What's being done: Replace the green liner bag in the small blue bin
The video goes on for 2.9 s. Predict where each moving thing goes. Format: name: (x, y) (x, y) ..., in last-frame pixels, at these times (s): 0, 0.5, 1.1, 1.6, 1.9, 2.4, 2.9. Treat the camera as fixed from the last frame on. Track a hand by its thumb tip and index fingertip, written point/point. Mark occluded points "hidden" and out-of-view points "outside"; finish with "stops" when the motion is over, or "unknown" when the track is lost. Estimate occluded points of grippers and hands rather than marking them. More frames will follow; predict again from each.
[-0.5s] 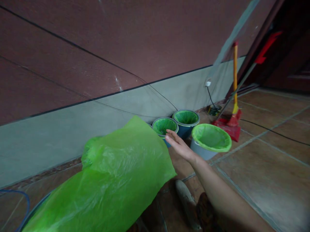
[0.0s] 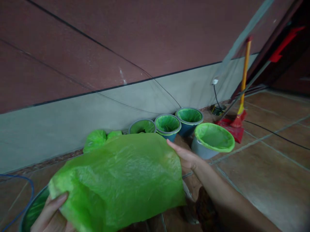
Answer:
green plastic liner bag: (121, 180) (134, 175) (136, 155) (141, 158) (146, 162) (138, 160) (143, 177)
right hand: (166, 142)/(157, 152) (173, 148)/(172, 136) (179, 145)/(176, 136) (183, 142)/(180, 139) (185, 141)/(182, 139) (182, 133)/(182, 134) (172, 136)/(173, 136)

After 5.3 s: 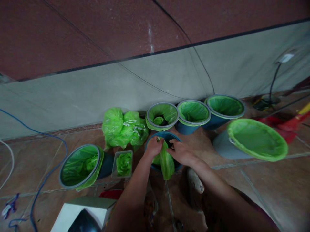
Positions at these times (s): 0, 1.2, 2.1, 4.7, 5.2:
green plastic liner bag: (165, 160) (168, 161) (164, 160) (161, 152) (163, 154)
left hand: (163, 139)/(162, 142) (148, 175)/(147, 162) (148, 144)/(150, 144) (140, 156)/(142, 155) (150, 162)/(150, 161)
right hand: (167, 148)/(169, 143) (199, 157)/(196, 151) (164, 150)/(160, 138) (183, 143)/(182, 142) (182, 152)/(180, 153)

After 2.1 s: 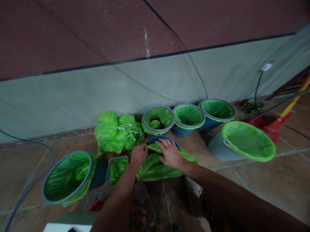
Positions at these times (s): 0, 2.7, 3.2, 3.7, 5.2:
green plastic liner bag: (162, 165) (159, 156) (160, 159) stops
left hand: (145, 148)/(147, 149) (137, 161)/(138, 161) (147, 168)/(148, 167) (146, 171)/(149, 171) (142, 168)/(140, 164)
right hand: (162, 155)/(158, 142) (181, 146)/(179, 146) (180, 155)/(177, 157) (182, 159)/(182, 164) (186, 162)/(186, 161)

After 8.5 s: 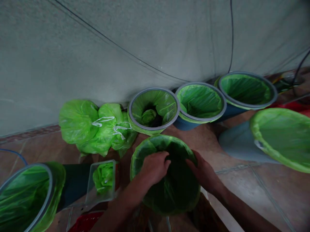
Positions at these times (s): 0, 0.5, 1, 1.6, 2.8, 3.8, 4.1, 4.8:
green plastic liner bag: (166, 177) (167, 174) (167, 175) (168, 176) (158, 176) (159, 178) (159, 175) (161, 178)
small blue bin: (166, 179) (167, 179) (167, 180) (168, 181) (158, 181) (159, 182) (159, 180) (161, 182)
left hand: (166, 160)/(166, 155) (143, 145)/(145, 145) (142, 156)/(145, 154) (153, 143)/(152, 139) (141, 144)/(143, 143) (150, 143)/(149, 140) (143, 148)/(138, 134) (147, 142)/(146, 143)
right hand: (189, 157)/(188, 149) (168, 135)/(164, 136) (174, 143)/(169, 135) (161, 140)/(160, 138) (165, 142)/(162, 140) (162, 143)/(161, 142) (177, 152)/(178, 151) (164, 142)/(162, 142)

